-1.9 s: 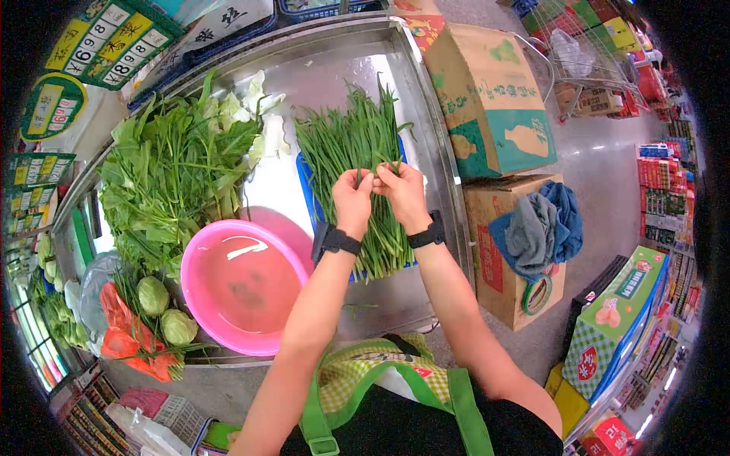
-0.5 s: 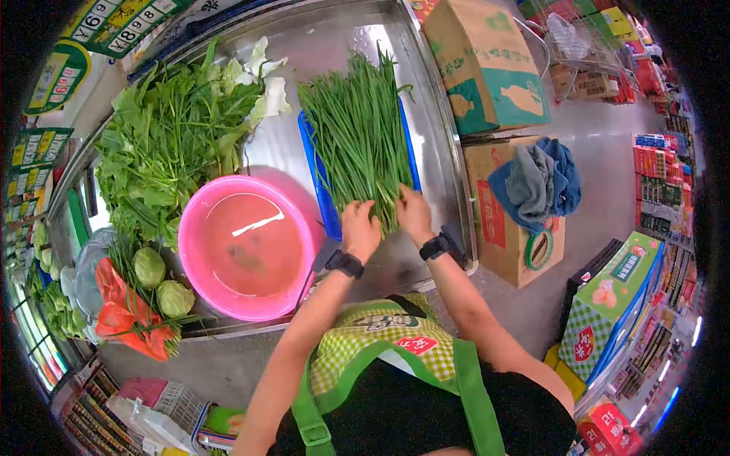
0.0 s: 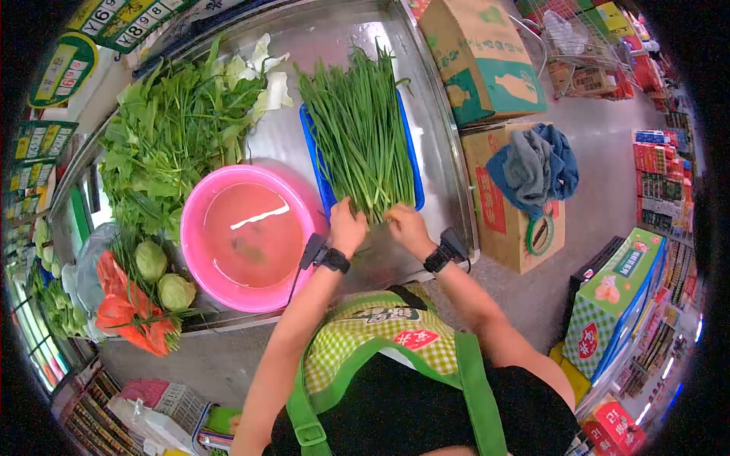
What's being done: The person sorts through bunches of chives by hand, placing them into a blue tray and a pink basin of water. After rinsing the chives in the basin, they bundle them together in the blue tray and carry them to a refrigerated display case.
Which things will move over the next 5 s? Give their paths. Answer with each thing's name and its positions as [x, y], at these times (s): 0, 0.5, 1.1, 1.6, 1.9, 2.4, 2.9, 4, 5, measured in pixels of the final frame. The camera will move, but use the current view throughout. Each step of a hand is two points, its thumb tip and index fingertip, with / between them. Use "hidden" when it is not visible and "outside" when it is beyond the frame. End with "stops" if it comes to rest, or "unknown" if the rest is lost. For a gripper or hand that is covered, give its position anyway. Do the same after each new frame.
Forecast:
small handful of chives: hidden hidden hidden hidden [176, 324] [144, 340] [128, 347] [120, 341] [123, 347]
left hand: [360, 213]/[346, 198] [332, 255]/[331, 244] [226, 356]/[226, 348] [204, 390]/[204, 385] [183, 376]/[183, 370] [150, 353]/[150, 340] [140, 366]/[142, 356] [137, 353]/[138, 352] [135, 356]/[134, 350]
right hand: [391, 222]/[385, 217] [371, 248]/[367, 245] [256, 332]/[253, 329] [202, 305]/[199, 294] [184, 330]/[187, 326] [145, 327]/[149, 325] [140, 352]/[128, 351] [159, 354]/[164, 351] [170, 364]/[170, 364]

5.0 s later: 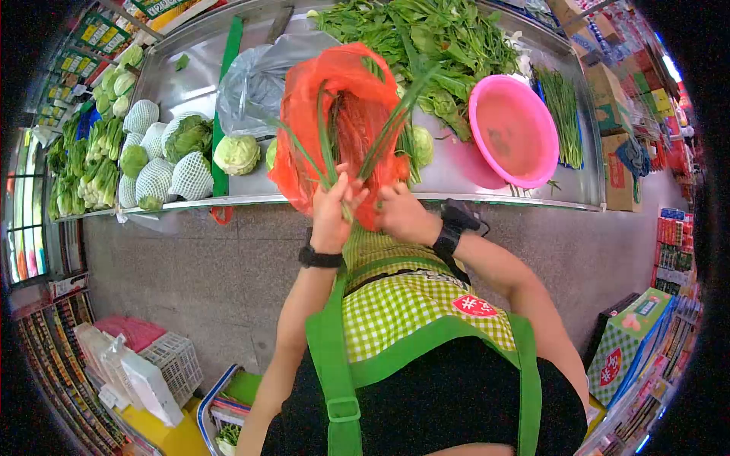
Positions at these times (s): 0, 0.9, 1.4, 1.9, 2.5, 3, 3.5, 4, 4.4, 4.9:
red plastic bag: [340, 131] [334, 139] [329, 139] [315, 144] [326, 141] [323, 143] [337, 139] [342, 136] [368, 143] [362, 145]
large bunch of chives: hidden [330, 157] hidden hidden [329, 175] hidden hidden hidden hidden hidden
small handful of chives: [319, 154] [284, 182] [317, 160] [269, 183] [267, 180] [300, 141] [403, 110] [223, 227] [276, 141] [248, 124]
left hand: [341, 176]/[343, 167] [301, 192]/[311, 188] [316, 181]/[344, 186] [295, 203]/[305, 205] [312, 196]/[299, 197] [343, 181]/[342, 172] [419, 193]/[415, 175] [275, 208]/[273, 209] [312, 171]/[310, 165] [283, 161]/[286, 164]
right hand: [386, 220]/[387, 220] [369, 169]/[363, 164] [349, 211]/[337, 201] [352, 205]/[342, 191] [344, 187]/[350, 185] [326, 177]/[316, 176] [333, 158]/[318, 156] [318, 162]/[308, 160] [347, 158]/[333, 154] [360, 158]/[345, 151]

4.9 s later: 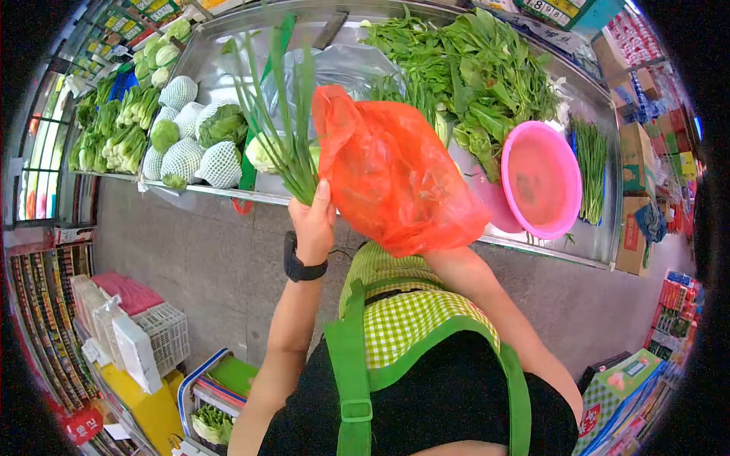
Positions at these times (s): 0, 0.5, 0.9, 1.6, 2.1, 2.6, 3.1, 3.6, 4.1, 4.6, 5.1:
red plastic bag: [396, 173] [347, 161] [311, 131] [291, 115] [318, 114] [297, 133] stops
large bunch of chives: hidden hidden [425, 192] [525, 156] [541, 114] [339, 162] [323, 165] [320, 153] [327, 159] [320, 155] [382, 147]
small handful of chives: [291, 137] [179, 108] [178, 27] [184, 32] [191, 38] hidden hidden hidden hidden hidden hidden
left hand: [320, 180]/[322, 184] [218, 134]/[222, 135] [202, 50]/[198, 57] [170, 105]/[168, 116] [210, 63]/[229, 62] [323, 190]/[361, 180] [324, 186]/[355, 179] [333, 189]/[356, 181] [350, 191]/[356, 187] [355, 216]/[359, 204] [357, 274]/[359, 255]
right hand: [392, 187]/[378, 175] [398, 186]/[381, 174] [446, 215]/[416, 198] [546, 241]/[523, 213] [542, 185]/[522, 159] [351, 200]/[340, 178] [340, 172]/[352, 177] [337, 215]/[341, 185] [376, 189]/[368, 171] [376, 215]/[377, 190] [484, 211]/[481, 202]

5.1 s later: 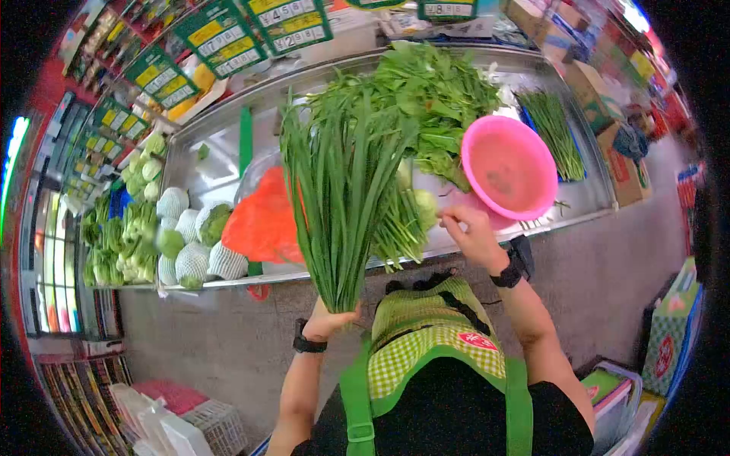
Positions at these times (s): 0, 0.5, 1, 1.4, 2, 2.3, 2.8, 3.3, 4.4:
large bunch of chives: [340, 205] [452, 196] [499, 203] [505, 169] [514, 161] [530, 142] [534, 128] [532, 146] [527, 158]
left hand: [358, 316]/[355, 300] [450, 319]/[443, 301] [489, 299]/[484, 276] [486, 248]/[474, 218] [496, 193]/[494, 175] [507, 180]/[507, 166] [515, 173]/[511, 152] [498, 176]/[499, 162] [490, 190]/[492, 175]
right hand: [446, 222]/[441, 216] [538, 167]/[535, 146] [565, 154]/[559, 156] [565, 120]/[560, 117] [550, 134]/[543, 128] [548, 152]/[539, 135] [578, 173]/[573, 168] [599, 140]/[598, 133] [579, 133]/[577, 125]

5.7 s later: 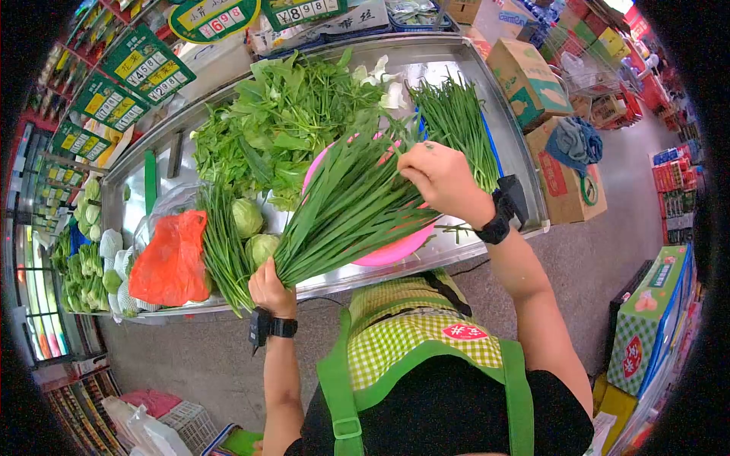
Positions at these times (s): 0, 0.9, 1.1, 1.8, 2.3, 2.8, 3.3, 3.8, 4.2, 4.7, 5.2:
large bunch of chives: [348, 211] [361, 222] [360, 223] [348, 223] [307, 231] [293, 242] [303, 233] [300, 240] [299, 242] [300, 245] [295, 247]
left hand: [286, 268]/[270, 258] [281, 271]/[271, 260] [276, 273]/[273, 262] [274, 274]/[266, 264] [264, 303]/[245, 301] [265, 321]/[243, 321] [267, 306]/[243, 306] [263, 313]/[239, 314] [264, 316]/[240, 315] stops
right hand: [409, 171]/[408, 166] [371, 166]/[373, 161] [369, 160]/[372, 154] [398, 195]/[393, 191] [443, 21]/[440, 8] [327, 93]/[315, 89] [330, 129]/[332, 123] [315, 153]/[303, 152] [316, 125]/[305, 125] [331, 162]/[319, 173] [321, 127]/[318, 124]

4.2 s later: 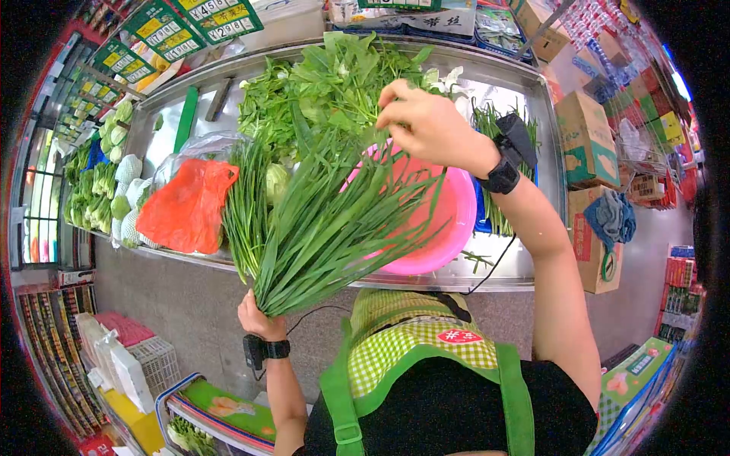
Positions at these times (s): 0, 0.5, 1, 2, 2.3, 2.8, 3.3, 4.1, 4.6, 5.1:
large bunch of chives: [331, 231] [332, 235] [325, 234] [280, 224] [273, 223] [286, 177] [351, 157] [348, 196] [313, 130] [435, 171]
left hand: [274, 294]/[250, 288] [276, 297]/[251, 291] [272, 299]/[250, 293] [265, 308]/[248, 305] [267, 312]/[244, 311] [332, 270]/[322, 257] [372, 231]/[372, 222] [361, 276]/[363, 260] [360, 216]/[357, 202] [406, 233]/[391, 204]
right hand: [395, 128]/[384, 124] [398, 171]/[383, 178] [402, 134]/[399, 129] [459, 123]/[465, 116] [447, 134]/[447, 135] [431, 129]/[431, 134] [469, 117]/[467, 122] [426, 122]/[425, 128] [466, 133]/[466, 128] [465, 214]/[465, 210]

